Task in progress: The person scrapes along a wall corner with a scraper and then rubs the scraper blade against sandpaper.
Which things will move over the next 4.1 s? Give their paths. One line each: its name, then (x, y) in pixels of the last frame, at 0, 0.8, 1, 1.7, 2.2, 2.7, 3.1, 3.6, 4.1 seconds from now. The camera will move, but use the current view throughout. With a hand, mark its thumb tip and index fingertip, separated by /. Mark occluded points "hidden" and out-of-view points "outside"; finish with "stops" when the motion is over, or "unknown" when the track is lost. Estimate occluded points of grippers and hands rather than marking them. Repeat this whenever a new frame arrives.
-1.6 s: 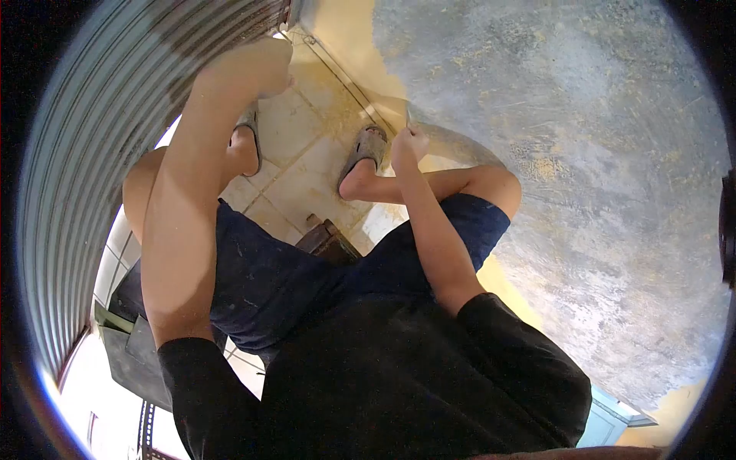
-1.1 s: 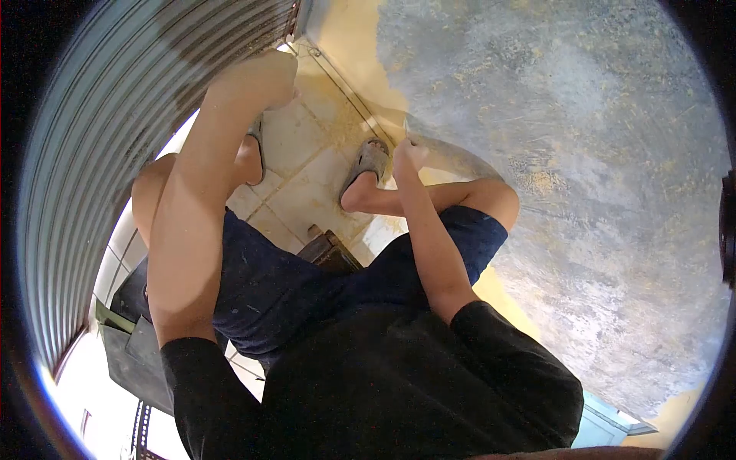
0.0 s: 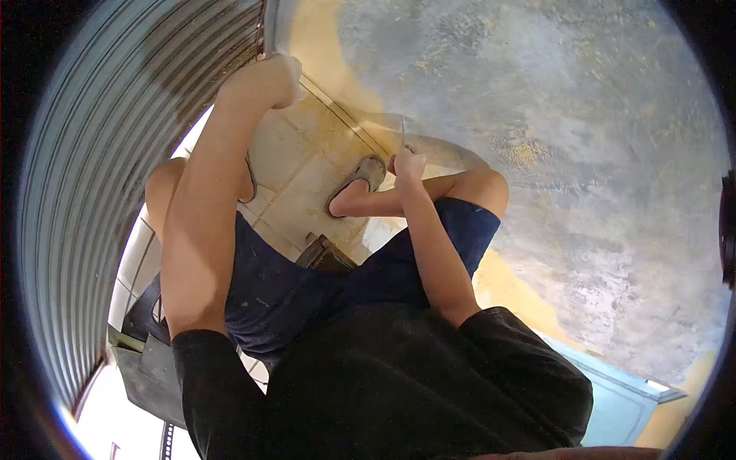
metal paint scraper: (403, 137) (424, 146) (400, 151) (387, 155) (412, 147) (417, 143) stops
left hand: (291, 94)/(282, 83) (418, 152)/(412, 171) (404, 158)/(408, 175) (394, 166)/(401, 176) (415, 159)/(408, 177) (422, 155)/(401, 161) (422, 151)/(401, 158) stops
right hand: (402, 149)/(397, 149) (421, 160)/(413, 161) (407, 167)/(402, 169) (402, 153)/(404, 166) (410, 140)/(400, 143) (419, 138)/(412, 139) (419, 139)/(413, 137) (413, 135)/(408, 133) (412, 136)/(405, 134)

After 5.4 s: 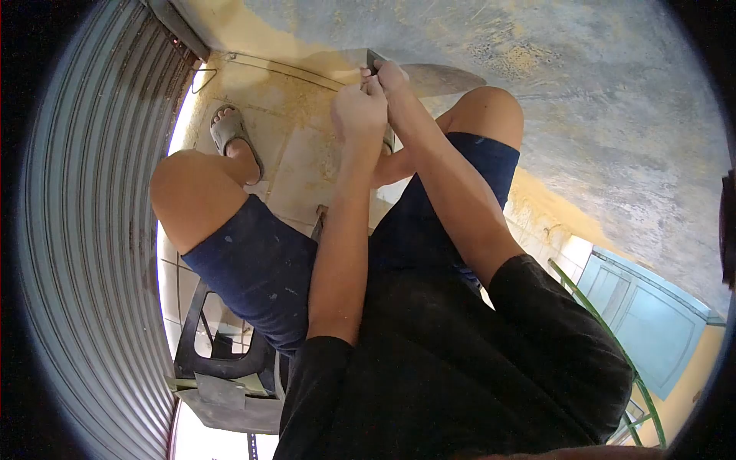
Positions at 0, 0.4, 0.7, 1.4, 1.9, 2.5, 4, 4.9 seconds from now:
metal paint scraper: (373, 67) (364, 70) (372, 71) (433, 101) (437, 102) (436, 102) (428, 98) (421, 96)
left hand: (373, 73)/(364, 101) (368, 76)/(359, 96) (373, 83)/(366, 103) (435, 113)/(422, 129) (439, 118)/(425, 131) (437, 115)/(425, 130) (434, 110)/(423, 126) (426, 106)/(417, 123)
right hand: (372, 65)/(363, 65) (371, 68)/(361, 68) (378, 69)/(368, 73) (433, 97)/(426, 98) (438, 96)/(429, 98) (437, 98)/(427, 100) (430, 92)/(421, 93) (427, 91)/(416, 93)

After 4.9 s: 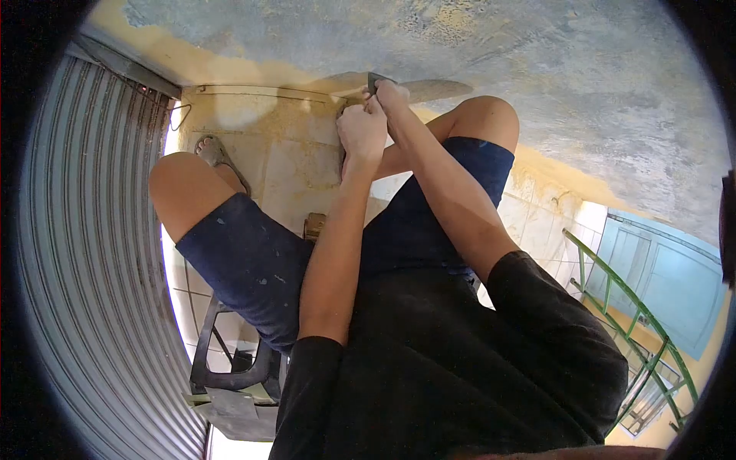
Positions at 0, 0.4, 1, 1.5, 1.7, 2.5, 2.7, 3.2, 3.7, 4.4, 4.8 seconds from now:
metal paint scraper: (373, 86) (375, 83) (373, 81) (365, 82) (371, 80) (360, 89) (362, 85) (361, 92) (360, 91) (354, 92) (352, 89)
left hand: (374, 94)/(372, 114) (374, 94)/(369, 112) (373, 93)/(371, 112) (368, 93)/(367, 113) (370, 91)/(369, 109) (360, 95)/(357, 115) (361, 93)/(358, 112) (363, 103)/(360, 118) (360, 97)/(357, 113) (353, 100)/(353, 116) (347, 97)/(349, 113)
right hand: (381, 79)/(369, 85) (380, 81)/(371, 84) (379, 75)/(367, 80) (374, 76)/(364, 81) (377, 75)/(369, 81) (372, 86)/(364, 92) (368, 83)/(359, 90) (367, 88)/(358, 95) (363, 89)/(357, 96) (361, 90)/(354, 97) (359, 87)/(352, 92)

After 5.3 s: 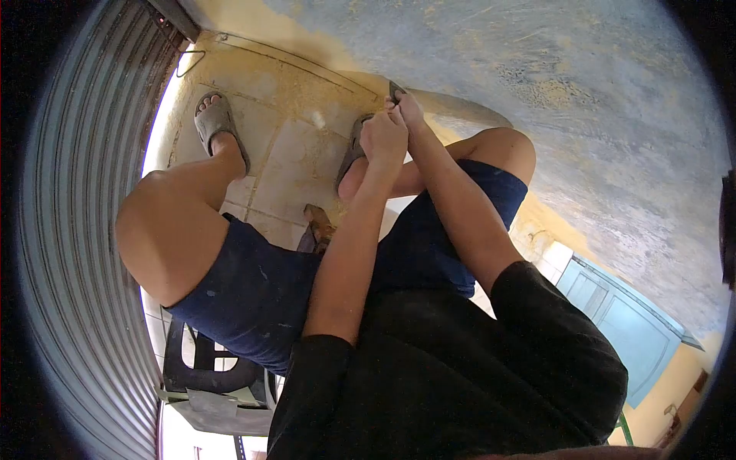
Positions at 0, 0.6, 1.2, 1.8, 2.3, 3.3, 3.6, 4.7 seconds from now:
metal paint scraper: (394, 95) (397, 94) (399, 93) (398, 96) (398, 100) (389, 93) (388, 92) (326, 155)
left hand: (398, 108)/(391, 121) (402, 107)/(394, 123) (404, 106)/(396, 123) (402, 107)/(394, 123) (400, 108)/(392, 123) (392, 105)/(385, 121) (390, 104)/(384, 120) (319, 151)/(314, 160)
right hand: (396, 93)/(389, 98) (398, 93)/(392, 97) (407, 89)/(395, 94) (404, 90)/(395, 97) (399, 94)/(392, 97) (390, 89)/(383, 93) (389, 88)/(382, 93) (325, 127)/(316, 143)

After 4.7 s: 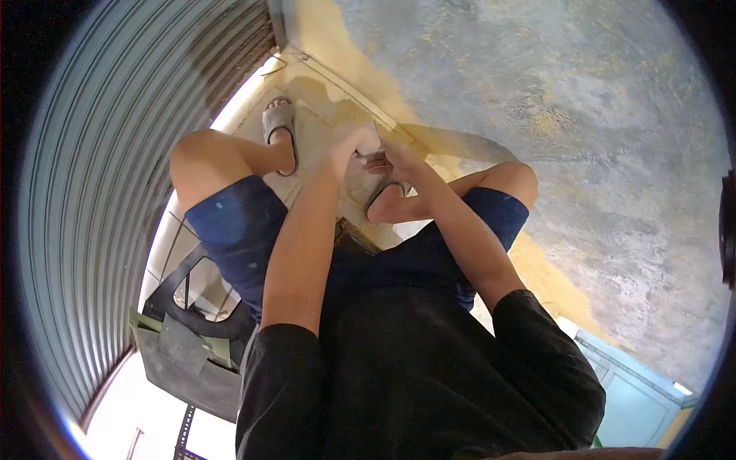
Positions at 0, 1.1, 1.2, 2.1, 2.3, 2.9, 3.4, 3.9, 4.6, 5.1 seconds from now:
metal paint scraper: (370, 156) (404, 109) (400, 108) (393, 100) stops
left hand: (367, 148)/(361, 154) (407, 120)/(403, 127) (403, 119)/(401, 127) (400, 117)/(398, 124) (401, 118)/(399, 124) (396, 123)/(395, 119) (394, 120)/(391, 113) (399, 117)/(395, 117) (397, 121)/(395, 119) (396, 124)/(395, 122)
right hand: (373, 137)/(363, 148) (406, 118)/(411, 116) (403, 119)/(408, 117) (400, 103)/(397, 113) (401, 103)/(395, 115) (393, 106)/(392, 111) (394, 116)/(397, 107) (401, 107)/(398, 107) (395, 104)/(395, 108) (401, 101)/(393, 107)

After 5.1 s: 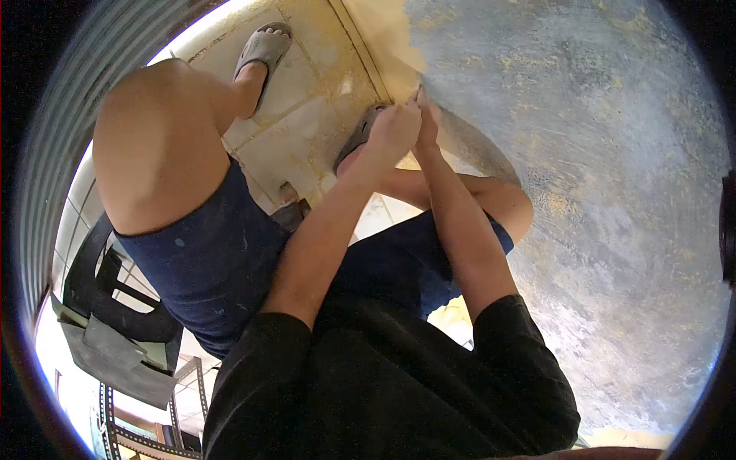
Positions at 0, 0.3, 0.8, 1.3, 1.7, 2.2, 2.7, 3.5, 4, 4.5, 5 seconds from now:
metal paint scraper: (419, 93) (416, 90) (421, 89) (417, 88) (419, 88) (418, 84) (420, 89) (419, 83) stops
left hand: (409, 121)/(408, 117) (408, 120)/(407, 115) (413, 112)/(409, 104) (412, 116)/(411, 105) (409, 115)/(410, 114) (409, 118)/(408, 116) (418, 111)/(414, 105) (418, 107)/(410, 103) (419, 105)/(411, 100) stops
right hand: (425, 96)/(411, 98) (423, 92)/(408, 98) (423, 92)/(413, 86) (422, 98)/(414, 89) (425, 98)/(417, 93) (426, 94)/(415, 95) (426, 88)/(410, 92) (426, 80)/(411, 91) (420, 83)/(407, 93) (423, 79)/(411, 81) (416, 79)/(403, 87)

